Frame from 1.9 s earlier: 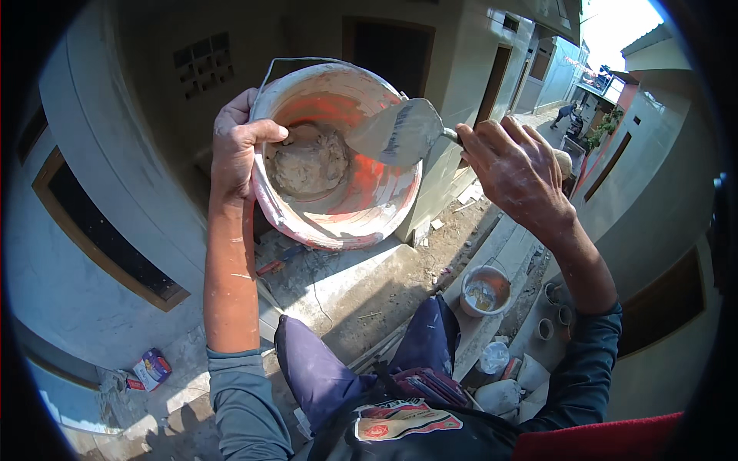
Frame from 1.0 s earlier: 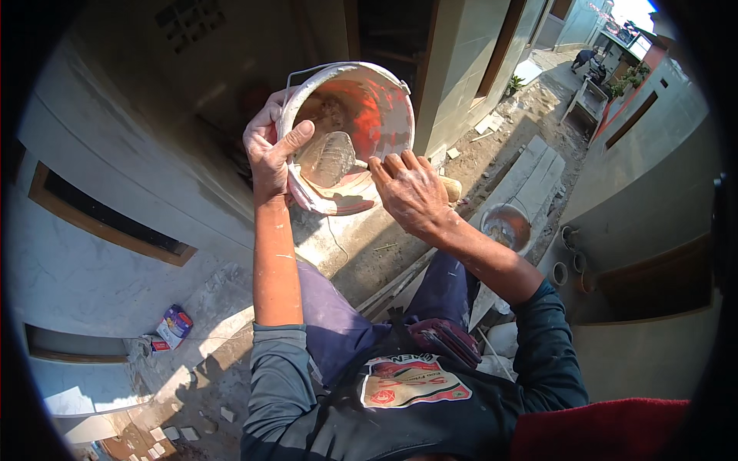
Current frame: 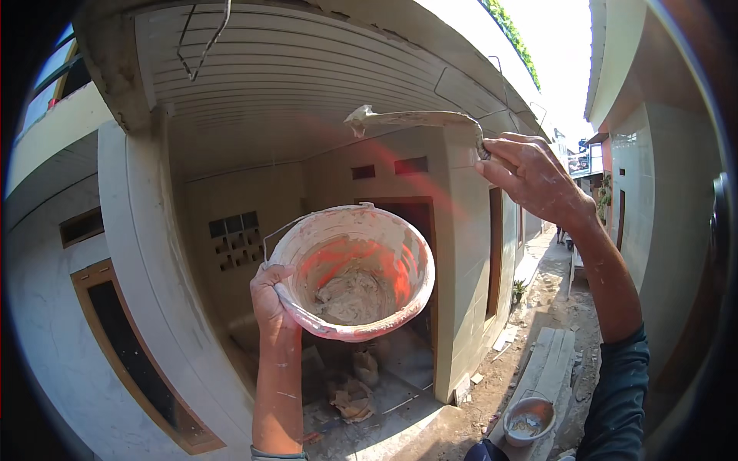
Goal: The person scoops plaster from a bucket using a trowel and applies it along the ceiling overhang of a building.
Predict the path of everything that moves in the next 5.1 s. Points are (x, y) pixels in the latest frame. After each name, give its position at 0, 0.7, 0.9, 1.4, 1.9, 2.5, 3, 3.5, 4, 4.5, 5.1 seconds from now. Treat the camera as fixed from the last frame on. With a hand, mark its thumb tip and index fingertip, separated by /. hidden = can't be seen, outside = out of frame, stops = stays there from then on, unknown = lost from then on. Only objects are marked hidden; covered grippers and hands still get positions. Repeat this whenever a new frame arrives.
orange plaster-coated bucket: (352, 272) (361, 202) (362, 186) (366, 189) (367, 196) (364, 216) (363, 223) (354, 234) (357, 241) (354, 238) (345, 250)
metal trowel with wooden handle: (444, 121) outside outside outside outside outside outside (473, 20) outside outside (467, 51)
left hand: (286, 269)/(285, 252) (266, 160)/(290, 139) (264, 138)/(291, 124) (267, 133)/(284, 128) (272, 138)/(289, 133) (269, 159)/(291, 149) (268, 166)/(296, 154) (263, 185)/(289, 169) (266, 190)/(291, 177) (260, 187)/(284, 172) (272, 218)/(282, 202)
right hand: (485, 166)/(490, 160) (464, 4)/(479, 4) outside (518, 19)/(532, 31) (525, 24)/(540, 34) (516, 10)/(522, 20) outside (511, 50)/(519, 52) outside outside (502, 75)/(512, 75)

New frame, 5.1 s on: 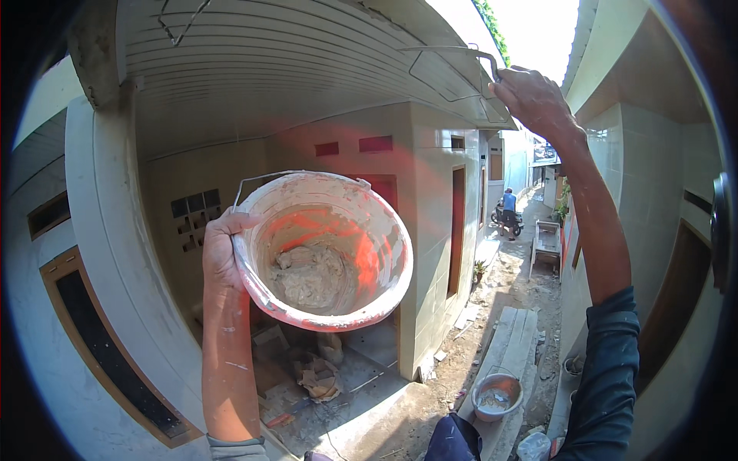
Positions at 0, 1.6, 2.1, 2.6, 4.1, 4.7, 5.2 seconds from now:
orange plaster-coated bucket: (323, 251) (313, 258) (311, 260) (310, 261) (337, 336) (348, 353) (339, 353)
metal trowel with wooden handle: (464, 51) outside (376, 19) outside (349, 333) (347, 382) (374, 375)
left hand: (248, 219)/(257, 199) (244, 231)/(243, 218) (240, 230)/(238, 216) (240, 234)/(239, 217) (310, 339)/(302, 337) (314, 358)/(306, 347) (314, 356)/(306, 353)
right hand: (497, 81)/(505, 81) (422, 4)/(425, 18) (406, 40)/(405, 49) (401, 9)/(396, 22) (374, 359)/(375, 347) (365, 392)/(368, 392) (408, 380)/(417, 384)

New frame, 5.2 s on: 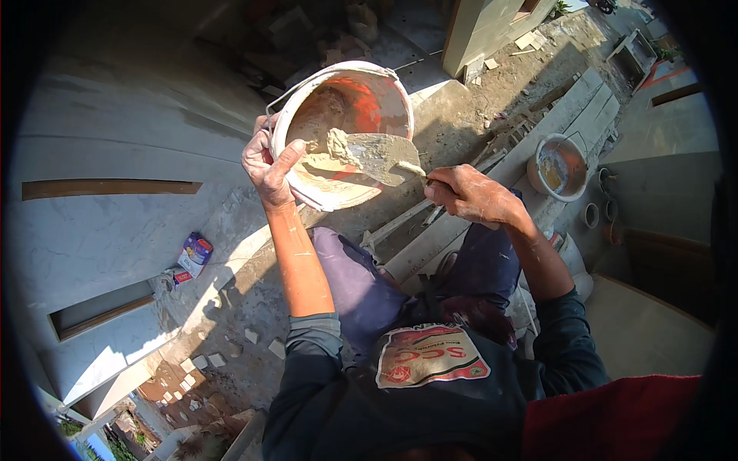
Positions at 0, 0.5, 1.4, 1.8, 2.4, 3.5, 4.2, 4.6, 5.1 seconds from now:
orange plaster-coated bucket: (343, 135) (347, 152) (314, 121) (281, 114) (267, 120) (286, 101) hidden hidden hidden
metal trowel with wooden handle: (392, 161) (362, 181) (394, 162) (407, 180) (367, 180) (440, 81) hidden hidden hidden
left hand: (302, 145)/(291, 138) (298, 189)/(276, 182) (263, 135)/(248, 119) (233, 124)/(221, 113) (221, 138)/(210, 132) (175, 113)/(179, 98) unknown
right hand: (433, 191)/(443, 193) (386, 185)/(405, 202) (411, 207)/(420, 190) (427, 222)/(435, 208) (413, 201)/(401, 219) (490, 148)/(495, 107) unknown

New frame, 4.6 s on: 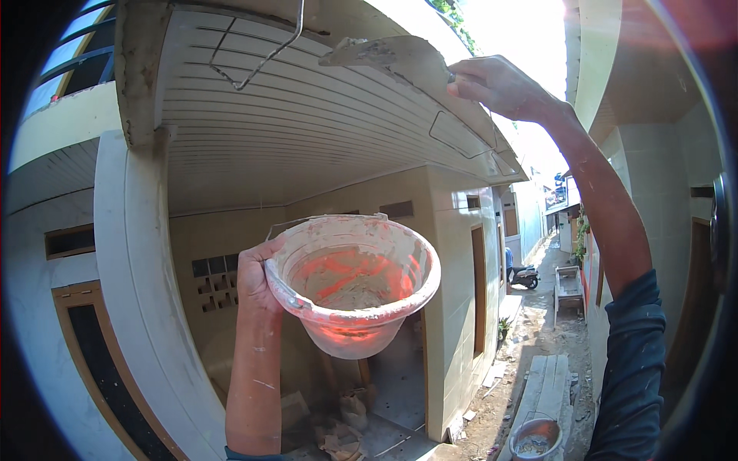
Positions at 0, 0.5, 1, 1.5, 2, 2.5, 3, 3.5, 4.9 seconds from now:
orange plaster-coated bucket: (352, 284) (355, 267) (366, 234) (362, 246) (358, 247) (345, 276) (340, 280) (347, 268) (333, 288)
metal trowel with wooden handle: (415, 62) (412, 21) (476, 31) (434, 18) (481, 55) (456, 29) (416, 53) (456, 44) (416, 35)
left hand: (275, 239)/(295, 231) (244, 186)/(283, 192) (249, 139)/(293, 158) (241, 146)/(288, 166) (234, 143)/(276, 165) (225, 169)/(269, 188) (224, 182)/(270, 200) (239, 177)/(281, 190) (230, 207)/(269, 217)
right hand: (450, 91)/(449, 71) (470, 58)/(467, 54) (524, 69)/(511, 67) (485, 68)/(482, 67) (523, 106)/(517, 96) (501, 66)/(494, 63) (451, 77)/(463, 90) (493, 82)/(488, 69) (454, 73)/(453, 66)

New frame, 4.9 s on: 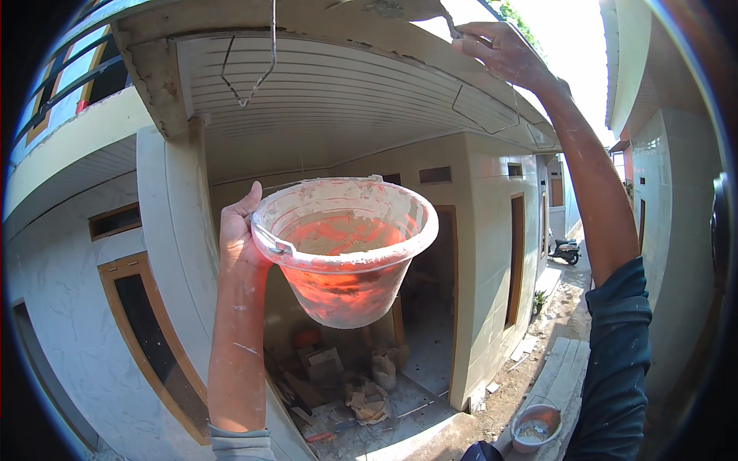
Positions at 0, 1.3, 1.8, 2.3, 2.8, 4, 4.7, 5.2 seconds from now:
orange plaster-coated bucket: (344, 250) (350, 297) (360, 373) (370, 410) (350, 408) (331, 404) (339, 389) (360, 413)
metal trowel with wooden handle: (415, 10) hidden (414, 376) (391, 425) (384, 419) (402, 430) (373, 445) (437, 267)
left hand: (255, 183)/(289, 189) (302, 258)/(308, 257) (346, 358)/(342, 350) (352, 407)/(347, 395) (330, 404)/(325, 398) (317, 400)/(308, 387) (324, 384)/(316, 380) (330, 412)/(328, 410)
right hand: (457, 46)/(462, 38) (522, 89)/(532, 88) (432, 398)/(440, 398) (406, 440)/(407, 450) (403, 430)/(395, 442) (433, 432)/(423, 423) (400, 460)/(395, 447) (454, 308)/(461, 287)

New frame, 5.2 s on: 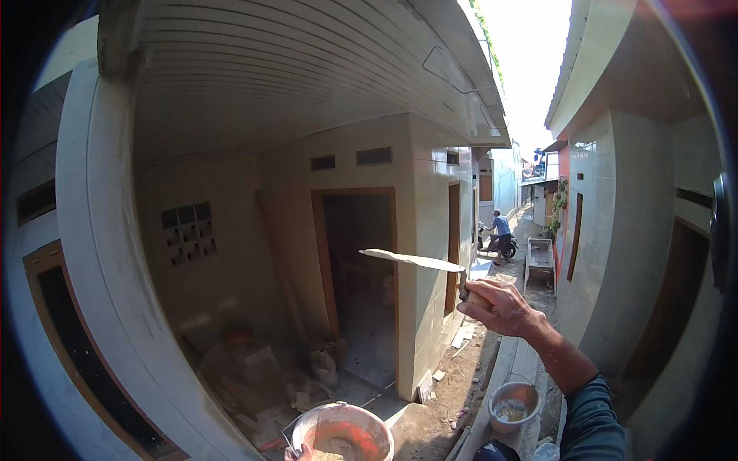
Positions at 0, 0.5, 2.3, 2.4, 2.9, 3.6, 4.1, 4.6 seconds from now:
orange plaster-coated bucket: (341, 436) (349, 408) (380, 416) (381, 421) (381, 423) (373, 446) (371, 445) (321, 445)
metal trowel with wooden handle: (436, 264) outside outside outside outside (497, 189) (433, 364) outside
left hand: (307, 442)/(302, 438) (327, 430)/(327, 426) (337, 433)/(341, 428) (337, 435)/(341, 430) (336, 436)/(341, 431) (339, 446)/(335, 441) (341, 446)/(330, 440) (288, 449)/(275, 446)
right hand: (464, 311)/(466, 286) (502, 8)/(502, 12) outside outside (552, 7)/(548, 3) outside (478, 385)/(478, 392) outside

